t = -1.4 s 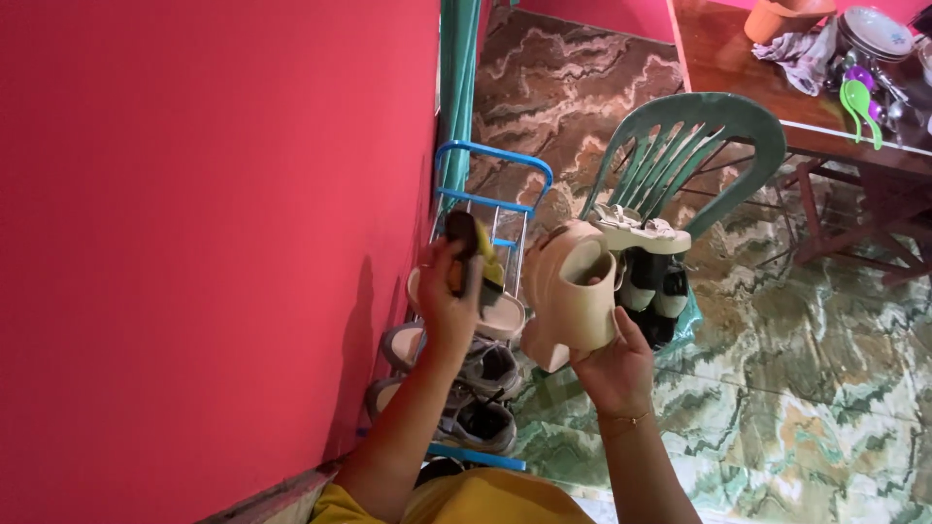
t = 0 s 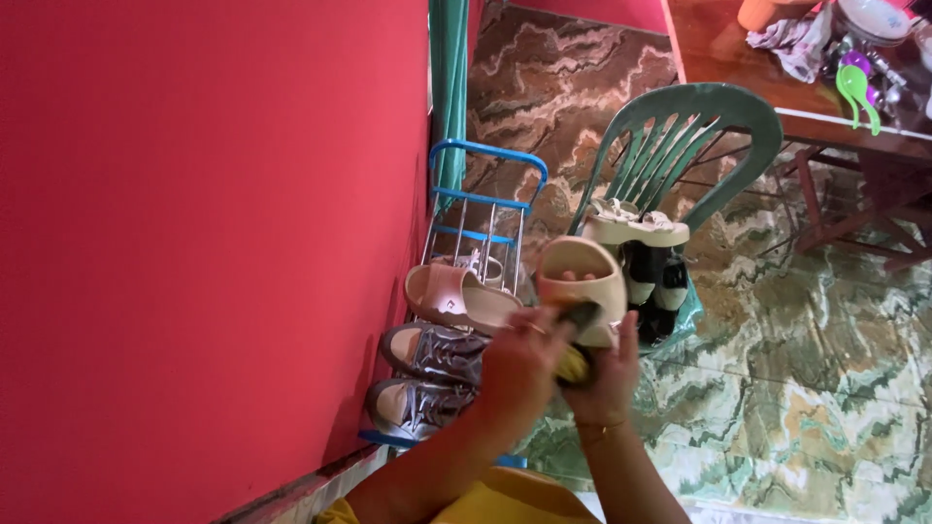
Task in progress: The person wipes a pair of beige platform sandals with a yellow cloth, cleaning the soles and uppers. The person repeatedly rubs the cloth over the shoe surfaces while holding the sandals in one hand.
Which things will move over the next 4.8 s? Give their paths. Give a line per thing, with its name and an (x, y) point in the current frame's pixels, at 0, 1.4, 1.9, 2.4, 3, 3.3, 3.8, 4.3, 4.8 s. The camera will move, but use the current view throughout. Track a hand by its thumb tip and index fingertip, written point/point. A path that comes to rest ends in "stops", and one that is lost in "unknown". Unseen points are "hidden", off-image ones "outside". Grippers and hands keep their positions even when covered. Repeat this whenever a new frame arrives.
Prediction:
beige platform slide sandal: (581, 288) (606, 316) (607, 324) (614, 341) (599, 333) (600, 334) (586, 318) (604, 333) (605, 333)
yellow and black cloth: (571, 342) (537, 301) (520, 298) (557, 342) (609, 361) (545, 312) (618, 356) (492, 300) (526, 316)
left hand: (557, 339)/(560, 317) (548, 346)/(551, 300) (528, 344)/(532, 296) (561, 348)/(570, 340) (595, 355)/(592, 346) (538, 308)/(546, 298) (597, 351)/(603, 334) (483, 309)/(494, 293) (522, 308)/(529, 297)
right hand: (637, 313)/(591, 290) (657, 319)/(593, 292) (616, 327)/(572, 298) (536, 373)/(544, 343) (531, 366)/(539, 347) (539, 361)/(542, 343) (526, 354)/(527, 351) (548, 357)/(555, 333) (554, 355)/(563, 361)

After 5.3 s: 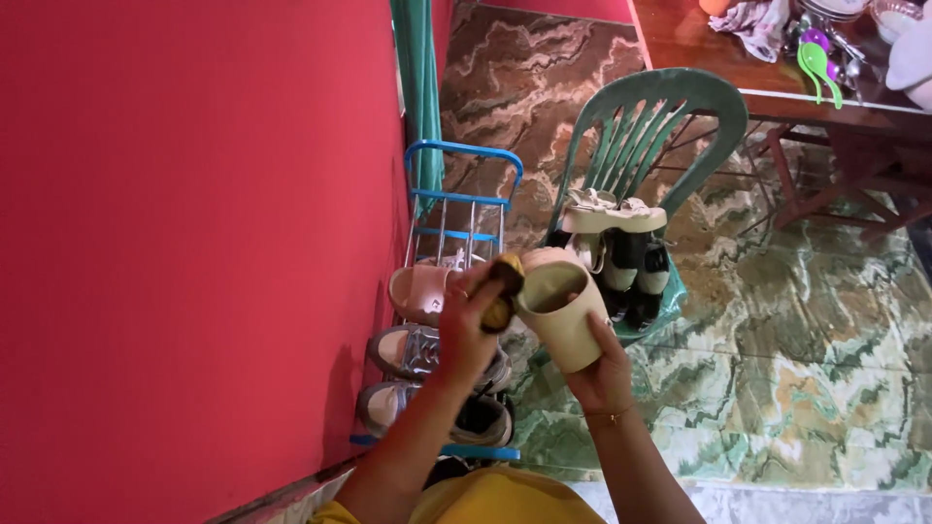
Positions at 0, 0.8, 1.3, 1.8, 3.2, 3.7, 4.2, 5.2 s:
beige platform slide sandal: (564, 306) (591, 297) (672, 303) (640, 299) (608, 326) (574, 349) (596, 322) (576, 285)
yellow and black cloth: (501, 293) (538, 312) (513, 316) (544, 329) (565, 339) (489, 291) (512, 291) (521, 287)
left hand: (507, 311)/(505, 286) (535, 309)/(540, 295) (519, 344)/(517, 309) (533, 333)/(539, 324) (551, 337)/(544, 314) (481, 320)/(483, 285) (515, 331)/(517, 302) (503, 299)/(513, 276)
right hand: (601, 311)/(580, 306) (632, 283)/(601, 272) (665, 308)/(646, 292) (667, 310)/(645, 286) (539, 367)/(542, 362) (513, 379)/(532, 399) (535, 349)/(552, 382) (571, 298)/(574, 304)

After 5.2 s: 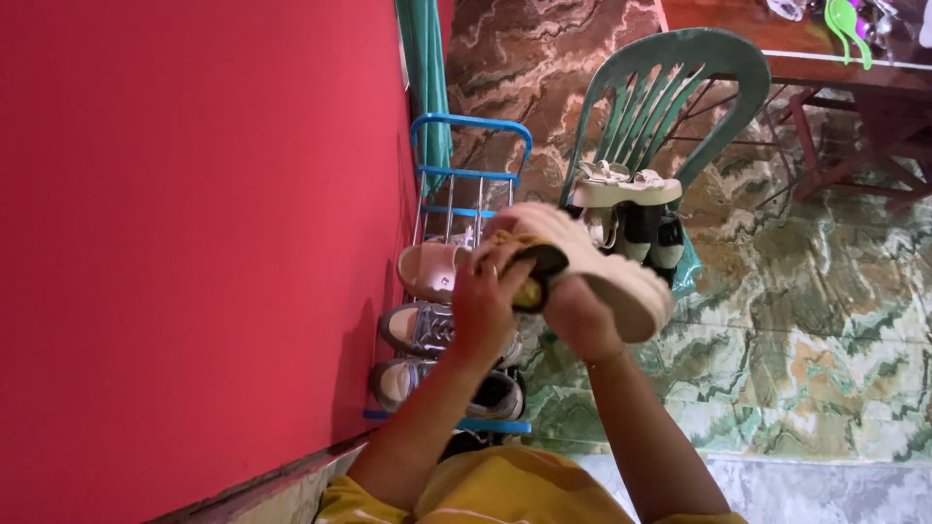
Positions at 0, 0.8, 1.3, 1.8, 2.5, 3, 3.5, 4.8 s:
beige platform slide sandal: (585, 269) (576, 231) (564, 232) (582, 263) (564, 269) (558, 316) (559, 319) (562, 330)
yellow and black cloth: (530, 272) (462, 267) (531, 309) (524, 290) (522, 306) (488, 245) (476, 247) (490, 271)
left hand: (512, 284)/(522, 260) (467, 270)/(461, 251) (524, 313)/(531, 295) (520, 299)/(524, 279) (519, 333)/(519, 301) (481, 275)/(481, 246) (484, 284)/(478, 251) (486, 276)/(493, 269)
right hand: (581, 282)/(584, 288) (639, 252)/(605, 227) (624, 255)/(598, 238) (597, 260)/(559, 244) (538, 315)/(571, 318) (545, 290)/(566, 296) (557, 286)/(570, 297) (546, 320)/(568, 320)

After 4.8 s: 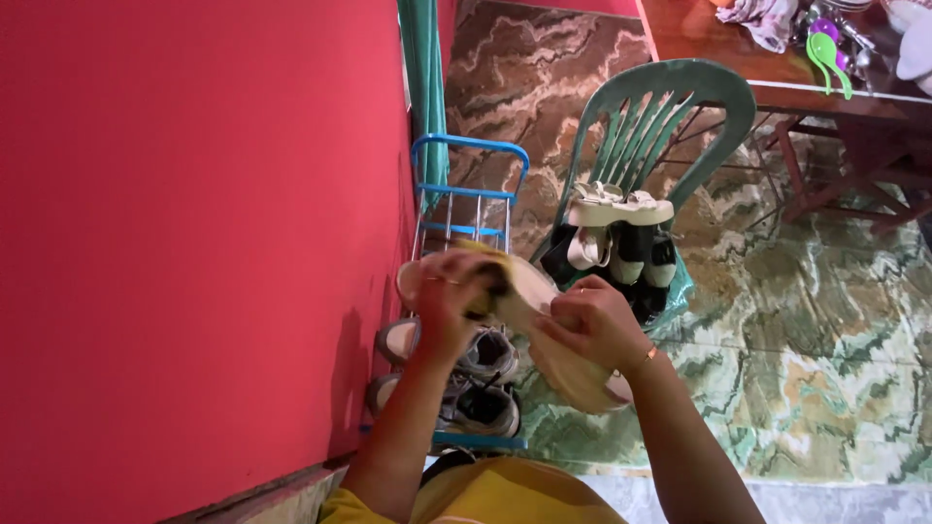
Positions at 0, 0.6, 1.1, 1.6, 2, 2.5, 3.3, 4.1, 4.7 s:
beige platform slide sandal: (558, 338) (567, 345) (587, 284) (575, 285) (594, 268) (569, 274) (580, 266) (565, 266) (574, 255)
yellow and black cloth: (486, 279) (475, 265) (477, 265) (439, 255) (550, 297) (521, 293) (531, 272) (470, 251) (473, 247)
left hand: (482, 284)/(490, 278) (472, 275)/(469, 250) (489, 261)/(473, 251) (456, 249)/(431, 242) (536, 325)/(544, 297) (523, 318)/(516, 301) (530, 286)/(530, 267) (479, 276)/(468, 246) (485, 262)/(466, 238)
right hand: (542, 328)/(564, 328) (573, 298)/(569, 314) (607, 259)/(534, 202) (505, 239)/(511, 229) (626, 270)/(563, 243) (571, 262)/(541, 249) (573, 280)/(564, 280) (562, 276)/(549, 275) (592, 279)/(574, 280)

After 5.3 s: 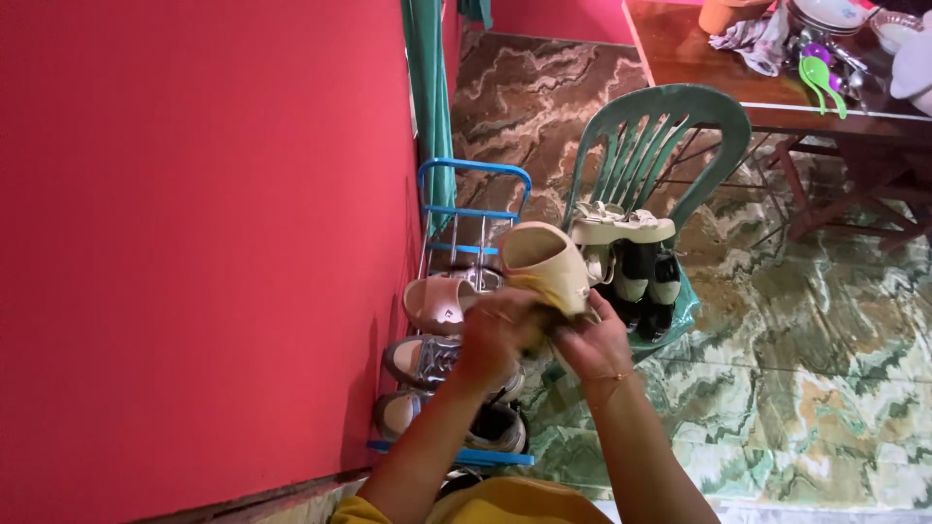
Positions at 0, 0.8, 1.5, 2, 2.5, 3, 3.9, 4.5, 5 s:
beige platform slide sandal: (545, 268) (541, 282) (558, 290) (581, 301) (579, 301) (578, 311) (560, 298) (553, 286) (527, 251)
yellow and black cloth: (539, 310) (544, 304) (467, 275) (518, 292) (538, 303) (504, 288) (466, 280) (460, 279) (433, 269)
left hand: (521, 312)/(522, 308) (525, 294)/(527, 286) (472, 297)/(470, 271) (508, 301)/(508, 285) (517, 325)/(512, 297) (498, 303)/(505, 288) (471, 291)/(470, 279) (466, 298)/(463, 274) (444, 260)/(427, 257)
right hand: (596, 290)/(575, 291) (579, 272)/(539, 282) (510, 326)/(516, 305) (526, 320)/(526, 306) (527, 331)/(528, 316) (526, 332)/(530, 321) (517, 332)/(528, 329) (516, 334)/(520, 325) (561, 269)/(544, 257)

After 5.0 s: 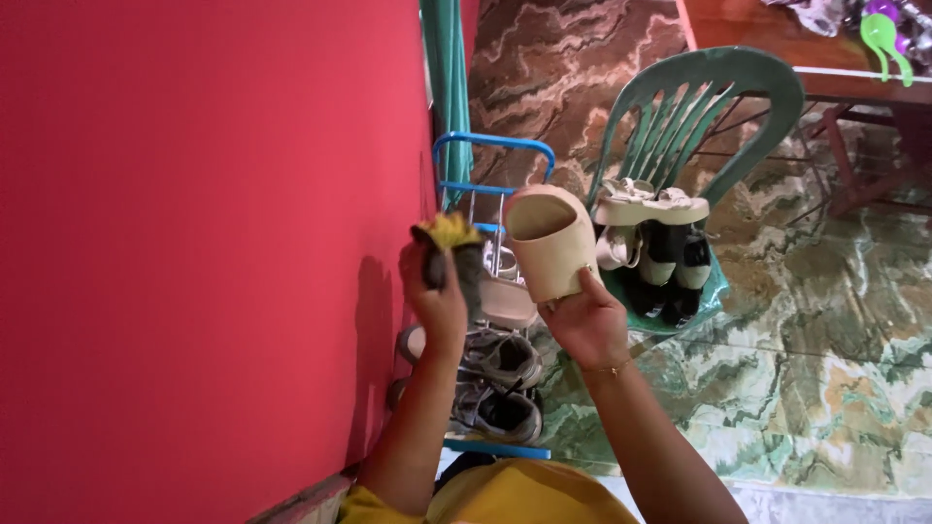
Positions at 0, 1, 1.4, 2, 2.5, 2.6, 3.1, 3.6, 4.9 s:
beige platform slide sandal: (552, 245) (567, 275) (594, 289) (584, 304) (580, 301) (574, 298) (573, 301) (581, 294) (580, 265)
yellow and black cloth: (451, 259) (513, 276) (505, 270) (531, 303) (504, 274) (461, 261) (470, 257) (462, 259) (544, 322)
left hand: (464, 251)/(446, 246) (520, 293)/(511, 280) (519, 293)/(508, 276) (533, 314)/(521, 285) (485, 278)/(488, 267) (473, 279)/(456, 260) (480, 286)/(469, 259) (470, 276)/(461, 258) (541, 328)/(531, 301)
right hand: (587, 265)/(570, 251) (622, 260)/(557, 253) (601, 281)/(551, 265) (575, 314)/(539, 291) (529, 331)/(529, 313) (526, 331)/(525, 321) (521, 333)/(523, 326) (523, 317)/(526, 328) (629, 275)/(603, 268)

